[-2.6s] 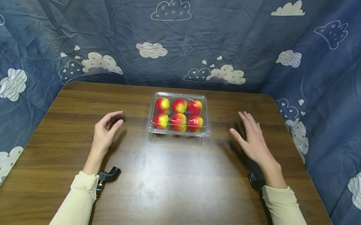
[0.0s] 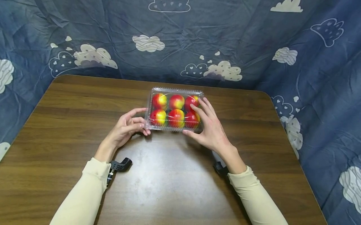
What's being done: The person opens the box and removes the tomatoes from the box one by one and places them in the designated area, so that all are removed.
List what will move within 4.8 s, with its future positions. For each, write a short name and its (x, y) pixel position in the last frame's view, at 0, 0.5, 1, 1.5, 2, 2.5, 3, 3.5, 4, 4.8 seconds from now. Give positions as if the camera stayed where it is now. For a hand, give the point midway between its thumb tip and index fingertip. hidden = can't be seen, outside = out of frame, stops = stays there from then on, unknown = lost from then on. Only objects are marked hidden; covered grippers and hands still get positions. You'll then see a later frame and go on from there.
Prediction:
right hand: (192, 119) (186, 117) (182, 117) (181, 117) (181, 117) (182, 117) (181, 117) (182, 113) (184, 99) (200, 77)

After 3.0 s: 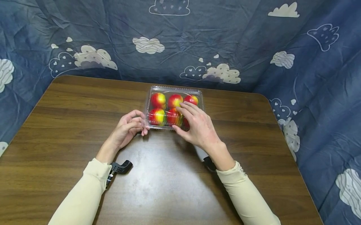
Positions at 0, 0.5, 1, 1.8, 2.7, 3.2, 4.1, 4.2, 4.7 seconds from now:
right hand: (180, 118) (181, 114) (183, 101) (199, 79) (211, 77) (209, 85) (205, 90) stops

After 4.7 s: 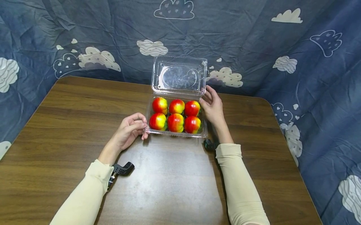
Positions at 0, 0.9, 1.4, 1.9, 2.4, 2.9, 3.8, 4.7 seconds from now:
red and yellow tomato: (192, 124) (192, 124) (192, 124) (192, 124) (192, 124) (192, 124) (193, 122) (208, 109)
left hand: (151, 124) (151, 123) (151, 122) (148, 116) (151, 105) (155, 107) stops
right hand: (207, 93) (206, 95) (207, 96) (212, 99) (214, 105) (205, 113) (197, 121) (212, 105)

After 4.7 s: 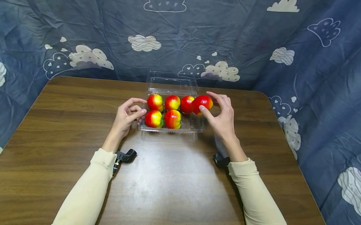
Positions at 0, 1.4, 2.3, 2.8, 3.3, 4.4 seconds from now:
red and yellow tomato: (202, 105) (217, 102) (215, 108) (213, 109) (214, 111) (216, 110)
right hand: (208, 101) (222, 98) (219, 106) (218, 106) (217, 103) (213, 97)

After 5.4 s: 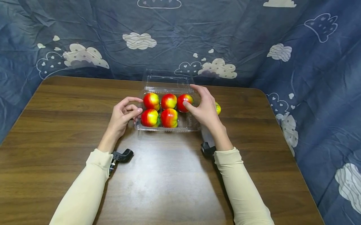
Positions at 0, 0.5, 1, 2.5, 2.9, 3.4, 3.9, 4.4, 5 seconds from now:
right hand: (193, 95) (190, 101) (190, 104) (191, 101) stops

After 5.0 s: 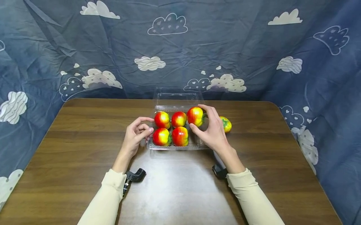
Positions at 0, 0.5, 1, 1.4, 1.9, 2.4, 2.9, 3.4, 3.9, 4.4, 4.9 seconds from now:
red and yellow tomato: (196, 116) (196, 117) (200, 117) (212, 112) (230, 109) (242, 112) (245, 117) (244, 123) stops
right hand: (199, 115) (200, 115) (202, 116) (216, 112) (232, 107) (243, 110) (247, 116) (247, 122) (247, 122) (248, 114) (247, 111)

